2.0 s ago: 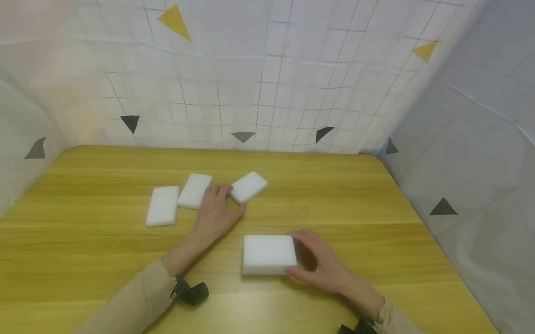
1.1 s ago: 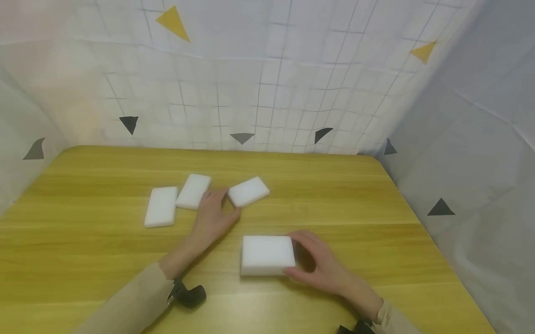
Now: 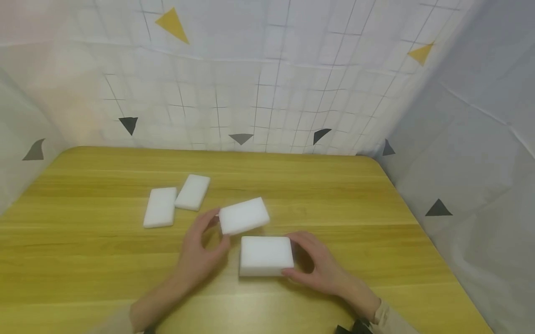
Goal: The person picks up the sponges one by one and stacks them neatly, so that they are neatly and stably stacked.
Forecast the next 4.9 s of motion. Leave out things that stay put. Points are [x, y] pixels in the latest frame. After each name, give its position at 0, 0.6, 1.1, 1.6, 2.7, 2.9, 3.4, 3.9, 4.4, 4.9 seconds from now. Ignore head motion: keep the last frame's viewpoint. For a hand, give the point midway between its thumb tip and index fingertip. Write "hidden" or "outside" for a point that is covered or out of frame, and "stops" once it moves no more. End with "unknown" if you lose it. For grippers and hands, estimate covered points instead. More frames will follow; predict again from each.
white rectangular sponge: [244, 216] [247, 227] [258, 238] [267, 245] stops
left hand: [231, 224] [231, 236] [241, 244] [248, 250] stops

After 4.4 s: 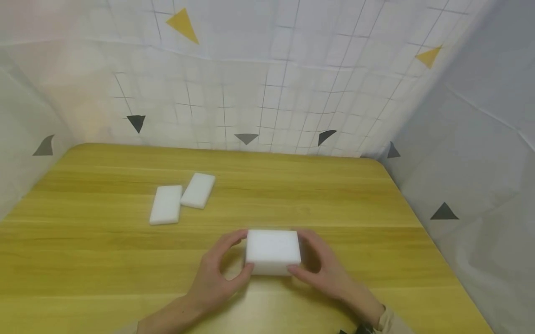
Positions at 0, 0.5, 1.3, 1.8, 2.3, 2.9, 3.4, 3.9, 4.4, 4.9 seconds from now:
white rectangular sponge: [198, 190] [198, 190] [198, 190] [198, 190] [198, 190] [198, 190] [198, 189] [201, 190] [215, 202] [227, 217]
white rectangular sponge: [166, 204] [166, 204] [166, 204] [159, 194] [160, 189] [163, 184] stops
left hand: [255, 249] [255, 249] [194, 222] [182, 217] [190, 212] [200, 204] [201, 202] [201, 203] [208, 212] [217, 229]

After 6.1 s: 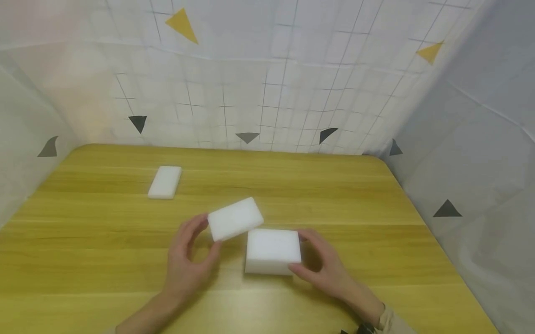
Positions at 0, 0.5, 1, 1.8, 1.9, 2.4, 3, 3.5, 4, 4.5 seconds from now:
white rectangular sponge: [235, 219] [245, 225] [256, 231] [269, 237] [271, 237] [274, 238] stops
left hand: [220, 231] [227, 235] [236, 240] [249, 241] [250, 242] [253, 242] stops

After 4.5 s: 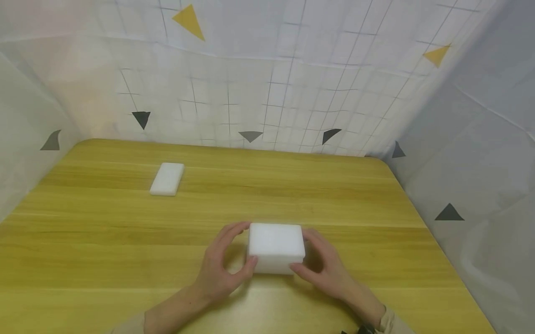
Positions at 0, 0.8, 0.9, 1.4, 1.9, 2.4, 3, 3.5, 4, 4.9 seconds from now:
white rectangular sponge: [167, 179] [167, 179] [167, 179] [167, 179] [167, 179] [167, 179] [166, 179] [173, 181] [204, 194] [232, 213]
left hand: [258, 242] [257, 242] [257, 241] [215, 202] [178, 188] [170, 190] [169, 191] [174, 192] [196, 206] [216, 226]

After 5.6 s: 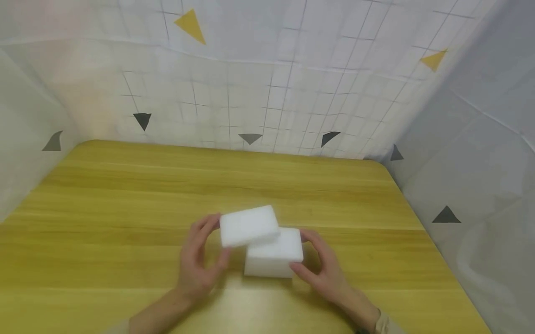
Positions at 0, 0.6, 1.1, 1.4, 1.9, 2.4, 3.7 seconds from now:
white rectangular sponge: [249, 226] [267, 235] [272, 238] [273, 237] [275, 237] [275, 237] hidden
left hand: [231, 234] [247, 239] [252, 241] stops

